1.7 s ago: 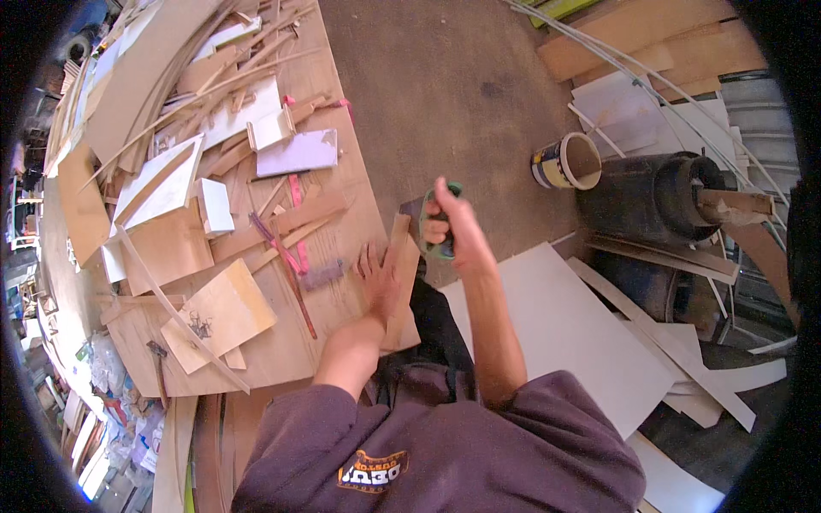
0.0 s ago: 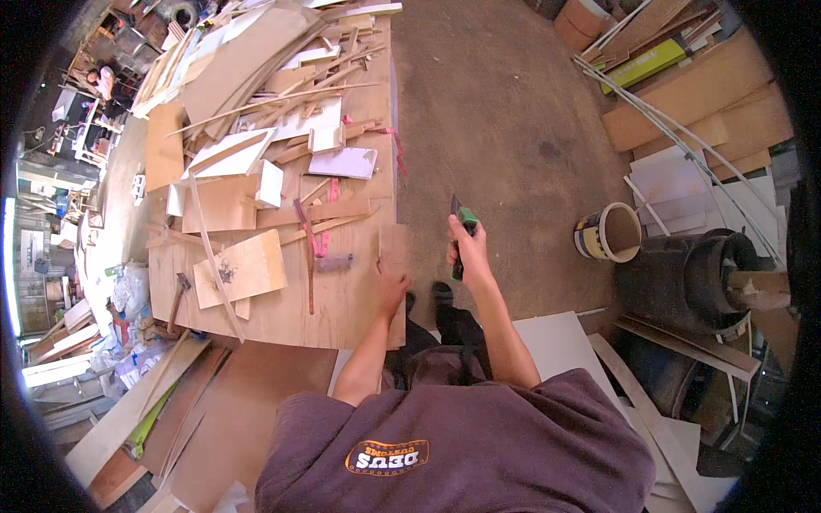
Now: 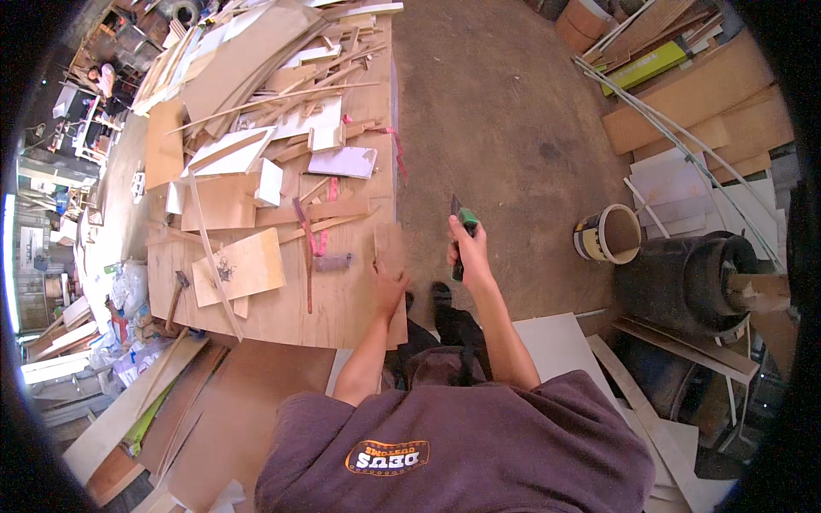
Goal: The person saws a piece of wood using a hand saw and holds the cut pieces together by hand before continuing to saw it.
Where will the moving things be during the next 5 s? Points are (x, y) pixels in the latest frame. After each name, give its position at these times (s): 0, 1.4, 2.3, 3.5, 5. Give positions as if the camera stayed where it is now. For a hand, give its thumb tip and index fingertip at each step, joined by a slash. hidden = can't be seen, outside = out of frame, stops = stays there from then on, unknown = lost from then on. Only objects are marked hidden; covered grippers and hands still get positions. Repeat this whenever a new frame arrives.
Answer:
green-handled hand saw: (463, 223) (463, 262) (451, 268) (441, 252) (444, 254)
short flat wooden plank: (391, 280) (396, 241) (414, 269) stops
left hand: (408, 276)/(396, 254) (395, 257)/(390, 240) (403, 251)/(400, 251) (402, 218)/(391, 201) (395, 214)/(375, 206)
right hand: (458, 217)/(465, 229) (453, 259)/(459, 264) (443, 269)/(448, 272) (426, 262)/(439, 262) (427, 264)/(441, 267)

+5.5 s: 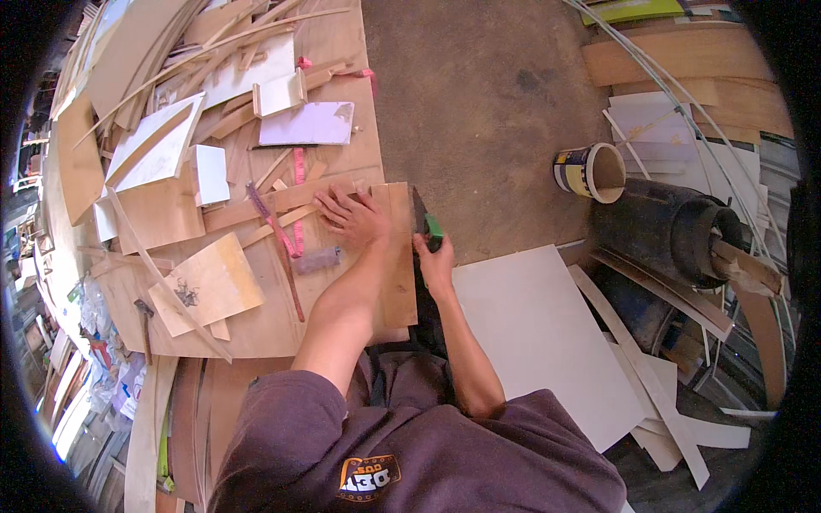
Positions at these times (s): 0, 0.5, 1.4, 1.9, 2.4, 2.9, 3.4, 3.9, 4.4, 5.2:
green-handled hand saw: (427, 223) (421, 195) (404, 208) (407, 208) (409, 211) (402, 218) (396, 208) (390, 203) (390, 193) (407, 199)
right hand: (419, 234)/(429, 237) (415, 216)/(421, 222) (402, 231)/(407, 237) (403, 231)/(410, 240) (404, 234)/(410, 241) (403, 236)/(407, 239) (392, 208)/(399, 225) (393, 193)/(401, 218) (392, 185)/(399, 206) (405, 189)/(410, 213)

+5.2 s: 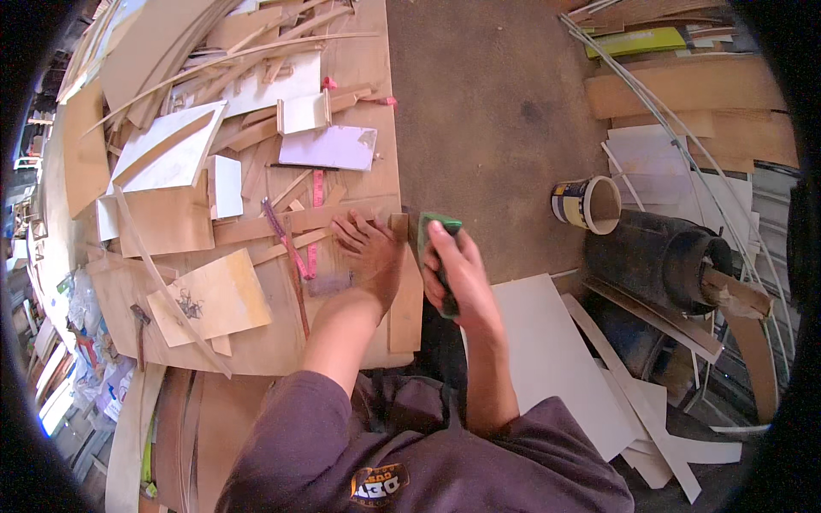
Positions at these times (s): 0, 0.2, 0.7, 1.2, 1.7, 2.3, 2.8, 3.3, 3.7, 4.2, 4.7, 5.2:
green-handled hand saw: (428, 237) (422, 242) (414, 239) (417, 239) (422, 243) (430, 248) (417, 239) (421, 236) (410, 218) (414, 240) (410, 233) (412, 228)
left hand: (376, 230)/(356, 216) (380, 235)/(355, 217) (372, 228)/(344, 217) (379, 226)/(346, 216) (378, 229)/(348, 219) (372, 230)/(351, 218) (367, 229)/(346, 218) (374, 224)/(351, 214) (394, 239)/(377, 218) (402, 252)/(391, 226) (400, 252)/(392, 225) (407, 254)/(395, 227)
right hand: (428, 228)/(430, 250) (429, 228)/(431, 251) (418, 234)/(419, 247) (424, 232)/(426, 251) (422, 234)/(424, 248) (436, 236)/(435, 255) (420, 240)/(420, 253) (423, 222)/(424, 242) (403, 202)/(411, 223) (420, 226)/(423, 248) (421, 212)/(424, 235) (414, 219)/(418, 240)

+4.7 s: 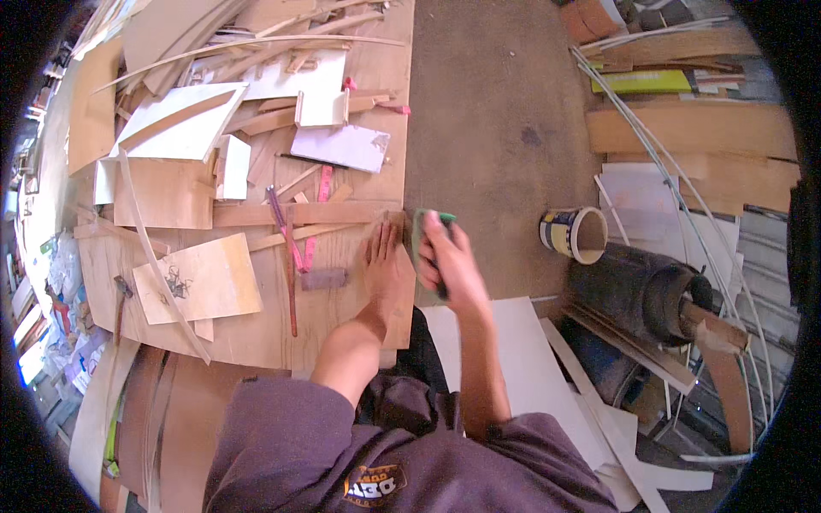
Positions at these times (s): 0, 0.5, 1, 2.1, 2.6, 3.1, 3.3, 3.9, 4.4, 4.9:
green-handled hand saw: (425, 232) (427, 228) (436, 235) (431, 226) (432, 241) (434, 233) (432, 230) (435, 213) (432, 227) (432, 225)
short flat wooden plank: (404, 282) (411, 283) (412, 285) (414, 282) (409, 282) (417, 283) (417, 282) (422, 280) (416, 280) (413, 281)
left hand: (402, 252)/(399, 224) (409, 254)/(401, 226) (418, 257)/(410, 229) (409, 247)/(399, 226) (413, 250)/(405, 222) (410, 254)/(398, 228) (409, 250)/(400, 226) (411, 251)/(405, 223) (411, 249)/(405, 222) (403, 249)/(398, 224)
right hand: (439, 213)/(437, 236) (431, 219)/(430, 240) (450, 214)/(447, 239) (436, 207)/(435, 231) (453, 223)/(450, 248) (434, 216)/(434, 237) (436, 221)/(438, 243) (438, 204)/(441, 228) (440, 204)/(445, 229) (433, 189)/(436, 214)

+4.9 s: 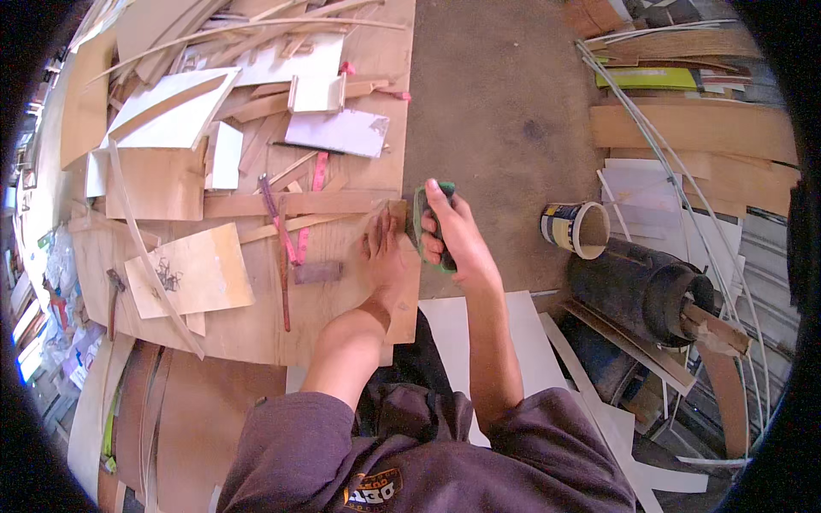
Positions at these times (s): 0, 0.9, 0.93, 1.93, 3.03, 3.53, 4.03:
green-handled hand saw: (426, 215) (427, 215) (429, 212) (427, 191) (433, 233) (430, 211) (425, 220)
right hand: (427, 177)/(429, 204) (432, 181)/(433, 210) (436, 180)/(437, 209) (420, 169)/(425, 195) (445, 187)/(449, 215) (425, 198)/(429, 225) (429, 200)/(433, 223)

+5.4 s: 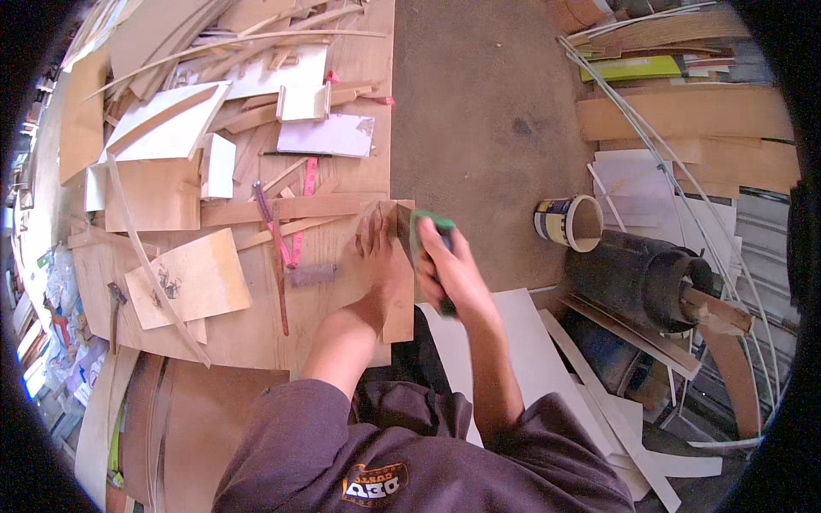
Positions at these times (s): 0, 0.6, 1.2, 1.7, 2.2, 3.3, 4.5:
green-handled hand saw: (419, 236) (419, 231) (422, 230) (424, 210) (429, 248) (417, 250) (418, 277)
left hand: (400, 242)/(383, 217) (408, 236)/(389, 209) (403, 240)/(393, 214) (409, 242)/(404, 212) (396, 241)/(396, 215) (399, 227)/(403, 201) (397, 229)/(400, 205)
right hand: (421, 211)/(424, 230) (418, 222)/(417, 224) (417, 230)/(420, 226) (421, 225)/(423, 220) (426, 269)/(432, 279) (404, 264)/(407, 276) (403, 297)/(406, 299)

